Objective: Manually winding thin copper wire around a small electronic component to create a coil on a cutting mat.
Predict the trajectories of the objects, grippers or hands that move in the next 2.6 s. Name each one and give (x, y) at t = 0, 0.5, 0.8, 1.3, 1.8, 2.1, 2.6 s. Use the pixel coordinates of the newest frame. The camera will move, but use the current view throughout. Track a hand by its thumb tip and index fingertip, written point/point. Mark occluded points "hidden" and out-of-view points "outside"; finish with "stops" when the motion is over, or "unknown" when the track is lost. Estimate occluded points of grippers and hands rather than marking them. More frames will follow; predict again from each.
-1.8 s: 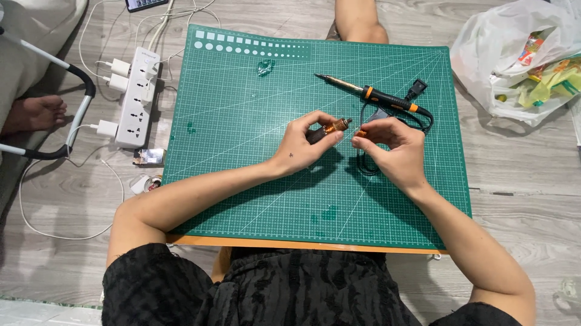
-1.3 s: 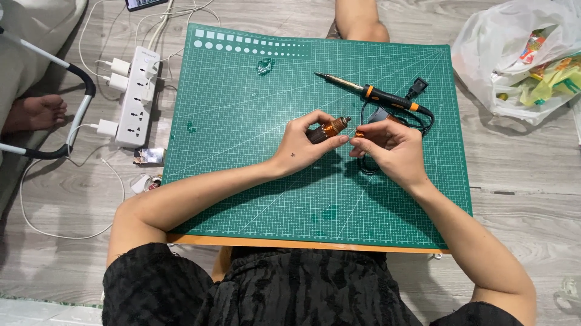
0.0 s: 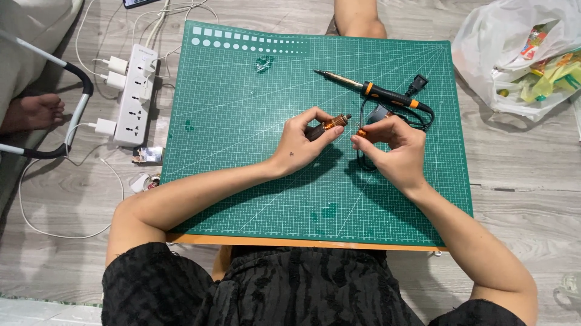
dark cylindrical motor armature with copper windings: (328, 127) (330, 132) (327, 129) (324, 124) (325, 126) (320, 118) (324, 121)
small copper wire coil: (362, 133) (365, 130) (366, 134) (361, 144) (363, 161) hidden hidden
left hand: (340, 128)/(336, 123) (343, 134)/(337, 126) (339, 130)/(334, 121) (339, 129)/(330, 115) (339, 132)/(331, 115) (335, 124)/(326, 108) (337, 127)/(329, 110)
right hand: (353, 139)/(363, 126) (358, 132)/(371, 127) (361, 127)/(363, 122) (353, 147)/(351, 137) (365, 165)/(348, 168) (361, 144)/(348, 124) (366, 145)/(339, 143)

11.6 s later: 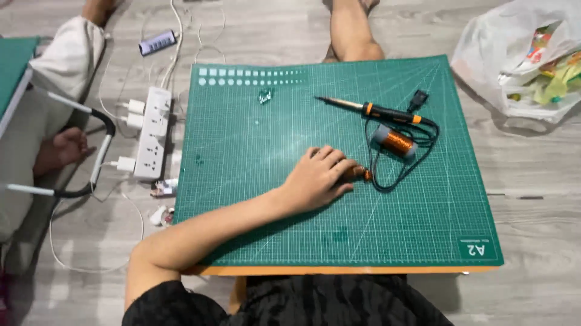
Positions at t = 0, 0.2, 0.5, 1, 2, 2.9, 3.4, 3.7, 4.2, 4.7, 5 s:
dark cylindrical motor armature with copper windings: (350, 172) (334, 153) (348, 134) (339, 113) (369, 144) (329, 121) (332, 125) (334, 124) (326, 126) (347, 161) (350, 171)
small copper wire coil: (368, 175) (368, 175) (368, 175) (368, 175) (368, 175) (359, 162) hidden hidden hidden hidden hidden
left hand: (353, 187)/(355, 165) (340, 166)/(343, 143) (347, 149)/(351, 126) (336, 123)/(339, 105) (373, 151)/(370, 134) (345, 128)/(335, 112) (347, 134)/(339, 114) (350, 133)/(344, 113) (344, 133)/(338, 109) (353, 167)/(358, 149) (354, 174)/(364, 162)
right hand: (555, 240)/(560, 235) (539, 235)/(543, 229) (492, 201)/(495, 196) (448, 148)/(450, 143) (376, 183)/(373, 178) (355, 152)/(347, 138) (364, 166)/(339, 158) (372, 166)/(346, 164) (380, 148)/(358, 143) (383, 147)/(370, 145) (379, 144)/(363, 145)

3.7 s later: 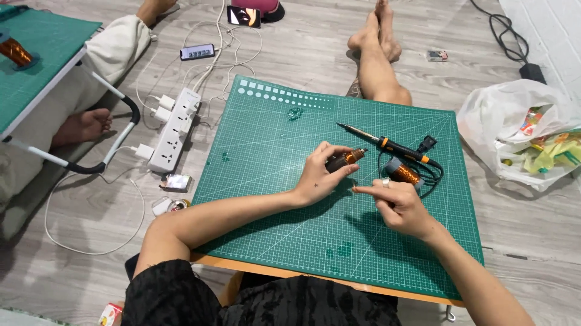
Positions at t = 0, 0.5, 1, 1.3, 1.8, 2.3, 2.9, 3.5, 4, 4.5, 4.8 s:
dark cylindrical motor armature with copper windings: (345, 159) (339, 160) (356, 188) (359, 195) (363, 207) (353, 190) (351, 170) (356, 160) (355, 165) stops
left hand: (358, 167)/(353, 152) (354, 166)/(349, 147) (360, 194)/(365, 177) (362, 200)/(370, 187) (364, 214)/(373, 201) (358, 200)/(357, 174) (357, 177)/(348, 166) (364, 164)/(358, 153) (362, 170)/(359, 161) (360, 165)/(359, 154) (359, 169)/(357, 160)
right hand: (377, 193)/(355, 189) (382, 181)/(364, 176) (385, 179)/(375, 176) (382, 177)/(368, 177) (378, 179)/(370, 177) (367, 185)/(367, 184) (368, 176)/(364, 176) (371, 168)/(366, 167) (371, 175)/(365, 172) (366, 170)/(360, 172) (369, 171)/(364, 174)

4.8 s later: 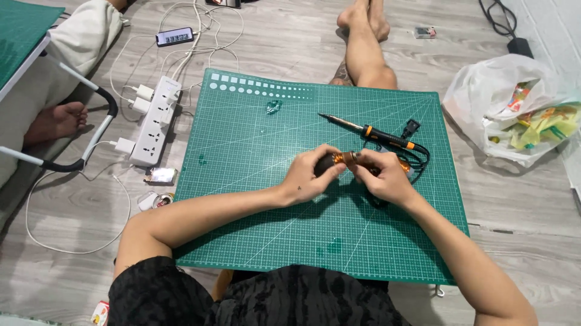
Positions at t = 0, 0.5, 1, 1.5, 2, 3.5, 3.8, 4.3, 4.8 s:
dark cylindrical motor armature with copper windings: (336, 160) (338, 170) (327, 151) (325, 150) (325, 152) (325, 149) (327, 151) (329, 155) (335, 170)
small copper wire coil: (372, 168) (375, 172) (359, 174) (361, 168) (363, 171) (370, 174) (368, 179) hidden hidden
right hand: (354, 168)/(349, 172) (363, 170)/(359, 171) (350, 176)/(345, 171) (353, 175)/(350, 165) (353, 172)/(351, 165) (360, 173)/(359, 170) (348, 174)/(350, 164) (357, 165)/(354, 165) (359, 161)/(354, 160)

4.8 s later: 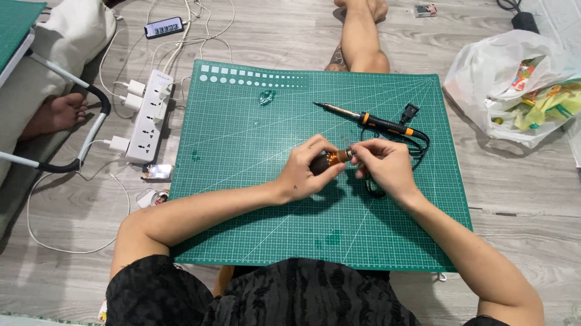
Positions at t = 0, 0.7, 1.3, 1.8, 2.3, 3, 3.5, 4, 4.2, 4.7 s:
dark cylindrical motor armature with copper windings: (331, 159) (322, 140) (316, 134) (328, 147) (335, 155) (338, 164) (347, 182) (337, 162) (334, 154) (326, 142)
left hand: (345, 163)/(339, 155) (329, 138)/(330, 144) (320, 129)/(327, 137) (336, 146)/(336, 151) (342, 156)/(343, 157) (350, 176)/(346, 156) (347, 191)/(350, 172) (345, 170)/(340, 154) (345, 163)/(338, 147) (326, 136)/(333, 133)
right hand: (357, 149)/(351, 148) (366, 164)/(359, 167) (355, 165)/(348, 159) (344, 163)/(345, 155) (351, 169)/(343, 166) (366, 161)/(357, 156) (358, 164)/(362, 163) (351, 167)/(353, 165) (353, 167)/(348, 165) (350, 163)/(347, 155)

